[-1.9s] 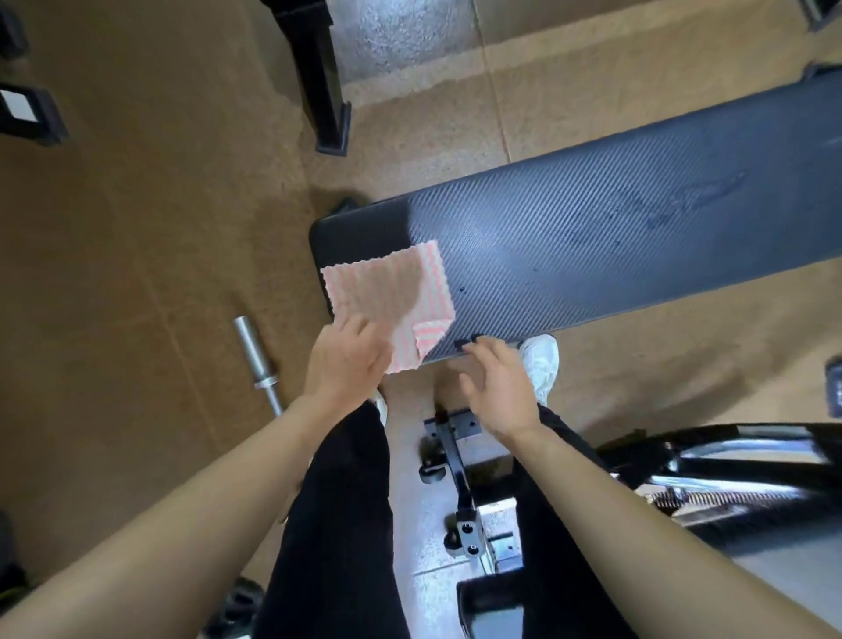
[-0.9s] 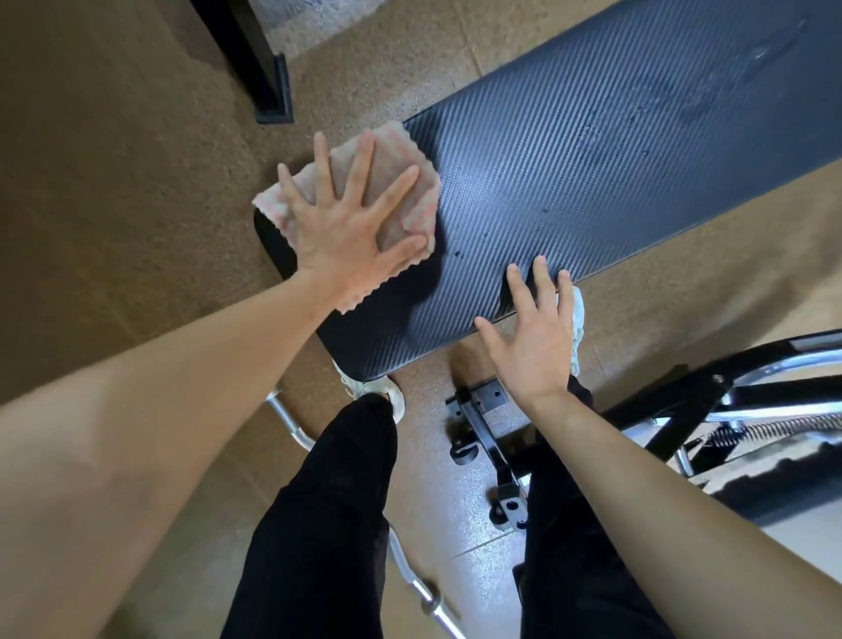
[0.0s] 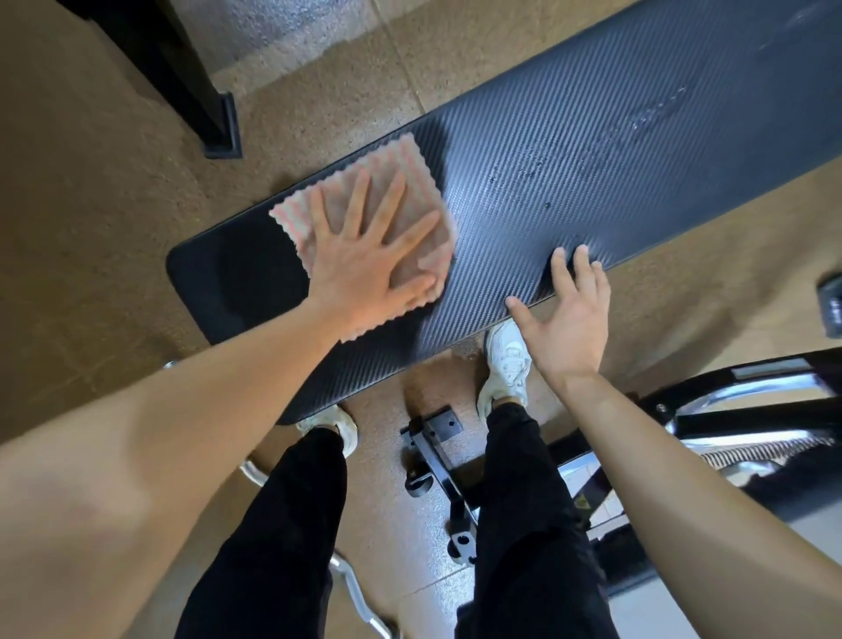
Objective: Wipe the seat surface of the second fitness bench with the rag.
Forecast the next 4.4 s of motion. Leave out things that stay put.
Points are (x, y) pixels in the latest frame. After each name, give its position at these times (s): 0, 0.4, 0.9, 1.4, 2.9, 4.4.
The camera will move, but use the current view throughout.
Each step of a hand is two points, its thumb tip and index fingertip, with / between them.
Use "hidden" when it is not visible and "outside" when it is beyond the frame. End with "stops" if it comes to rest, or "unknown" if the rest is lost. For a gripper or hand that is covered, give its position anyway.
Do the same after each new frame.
pink and white striped rag: (368, 235) (421, 219) (488, 215) (536, 157) (683, 169) outside
left hand: (434, 273)/(432, 206) (491, 253)/(483, 186) (539, 247)/(548, 187) (592, 192)/(593, 125) (719, 213)/(757, 166) outside
right hand: (514, 296)/(568, 252) (536, 301)/(566, 258) (648, 244)/(698, 208) (651, 232)/(697, 194) (821, 143)/outside outside

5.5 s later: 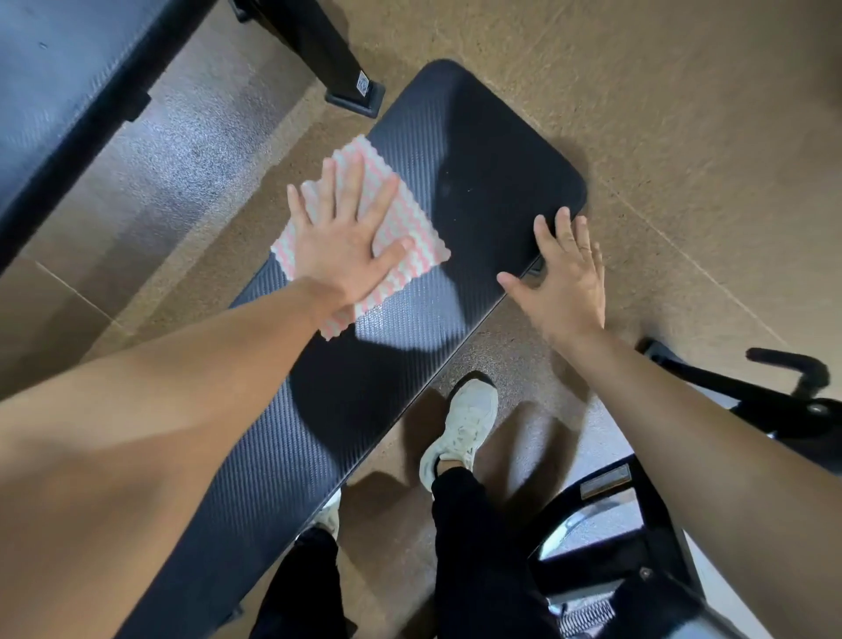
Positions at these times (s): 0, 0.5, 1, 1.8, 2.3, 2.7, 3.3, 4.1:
pink and white striped rag: (357, 236) (434, 312) (429, 194) (510, 200) (530, 163) (524, 178) (559, 135) (463, 53)
left hand: (403, 234)/(386, 173) (496, 342)/(479, 278) (479, 195)/(472, 140) (572, 237)/(588, 195) (519, 136)/(538, 112) (424, 228)/(387, 178) stops
right hand: (505, 270)/(545, 215) (518, 275)/(544, 216) (539, 272)/(545, 219) (576, 252)/(592, 235) (552, 194)/(591, 147) (560, 167)/(554, 145) (577, 150)/(544, 139) (448, 39)/(460, 78)

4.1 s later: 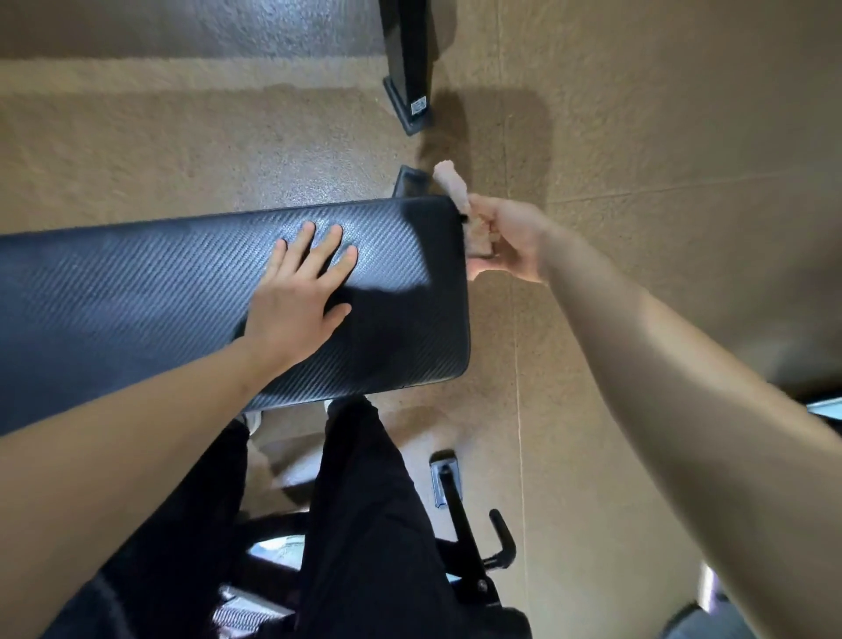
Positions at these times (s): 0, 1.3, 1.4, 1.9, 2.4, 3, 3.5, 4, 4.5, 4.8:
pink and white striped rag: (467, 219) (202, 203) (173, 207) (68, 217) outside outside outside outside outside outside
left hand: (339, 303)/(345, 244) (109, 342)/(2, 314) (94, 345)/outside outside outside outside outside outside outside outside
right hand: (463, 204)/(454, 227) (152, 182)/(206, 219) (109, 194)/(177, 220) (20, 215)/(60, 224) outside outside outside outside outside outside

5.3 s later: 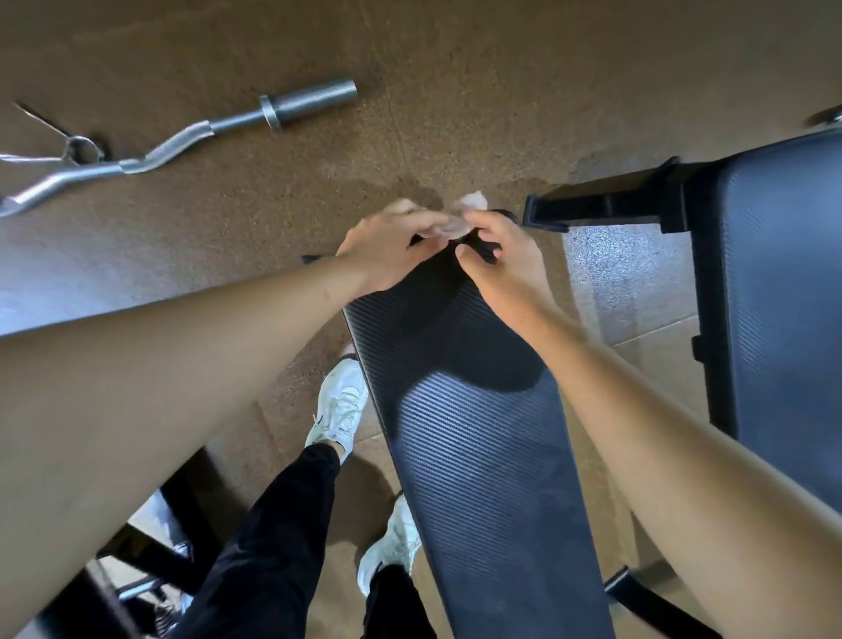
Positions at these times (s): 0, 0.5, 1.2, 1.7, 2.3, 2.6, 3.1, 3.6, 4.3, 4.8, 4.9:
pink and white striped rag: (447, 221) (393, 227) (348, 364) (381, 456) (428, 572) (446, 625) outside outside outside outside outside
left hand: (443, 236)/(451, 218) (381, 234)/(383, 240) (357, 356)/(361, 363) (382, 460)/(385, 462) (427, 589)/(431, 573) (444, 636)/(448, 625) outside outside outside outside outside
right hand: (462, 252)/(461, 221) (454, 319)/(499, 255) (473, 344)/(506, 293) (511, 587)/(553, 547) (527, 617)/(557, 568) outside outside outside outside outside outside

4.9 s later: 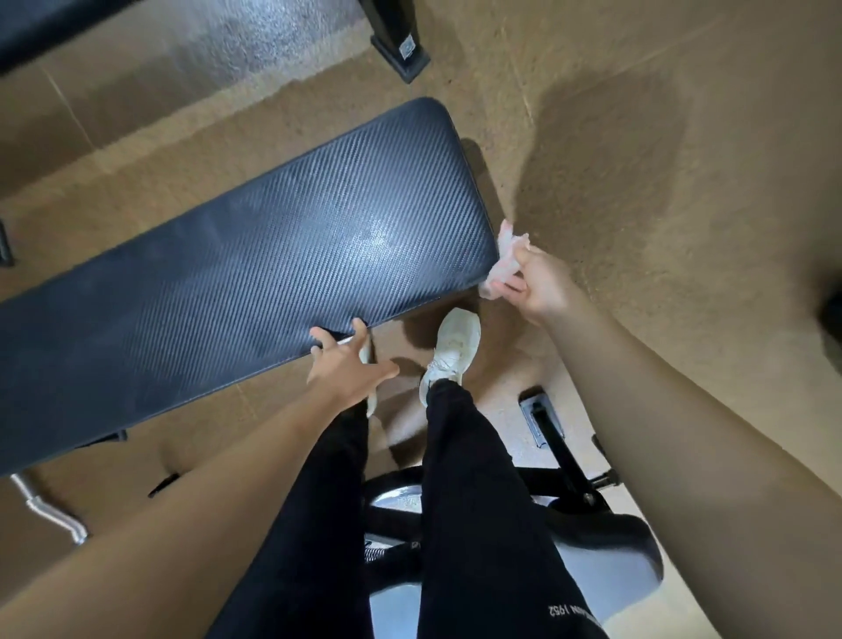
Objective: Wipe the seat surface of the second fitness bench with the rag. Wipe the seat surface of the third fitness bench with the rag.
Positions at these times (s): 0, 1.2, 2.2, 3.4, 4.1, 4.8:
pink and white striped rag: (505, 262) outside hidden hidden outside outside
left hand: (393, 366)/(357, 319) outside unknown
right hand: (513, 240)/(504, 245) outside unknown

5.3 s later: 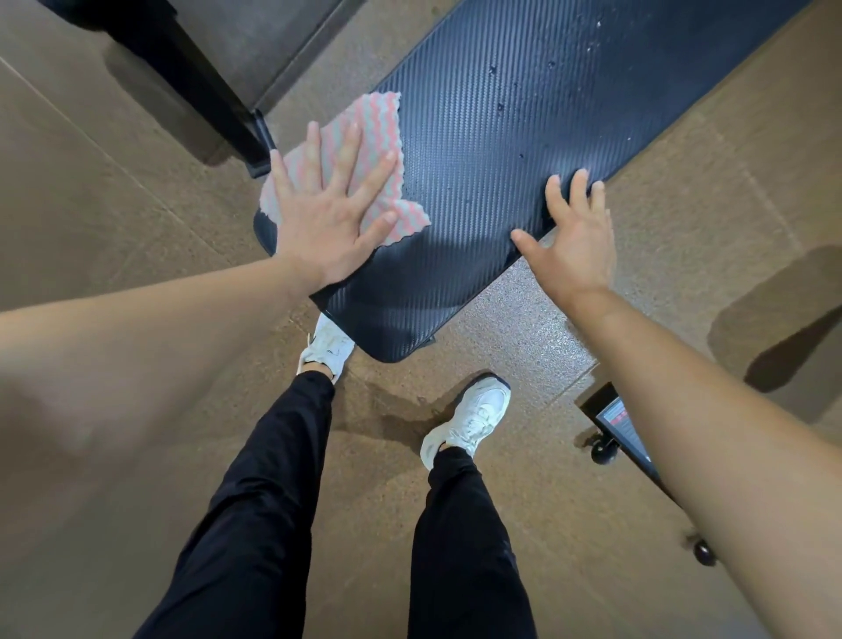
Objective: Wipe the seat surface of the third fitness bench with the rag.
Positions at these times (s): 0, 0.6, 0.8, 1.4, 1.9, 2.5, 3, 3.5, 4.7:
pink and white striped rag: (342, 182) (449, 216) (424, 143) (473, 128) (527, 105) outside (633, 39) outside outside
left hand: (389, 206)/(386, 151) (484, 278)/(504, 223) (468, 195)/(480, 136) (535, 175)/(533, 115) (573, 150)/(577, 99) (634, 32)/outside (681, 85)/(686, 37) outside outside
right hand: (519, 228)/(557, 178) (599, 185)/(637, 139) (598, 159)/(664, 99) (608, 158)/(659, 99) (706, 104)/(726, 62) (724, 61)/outside (743, 50)/outside (766, 42)/outside outside

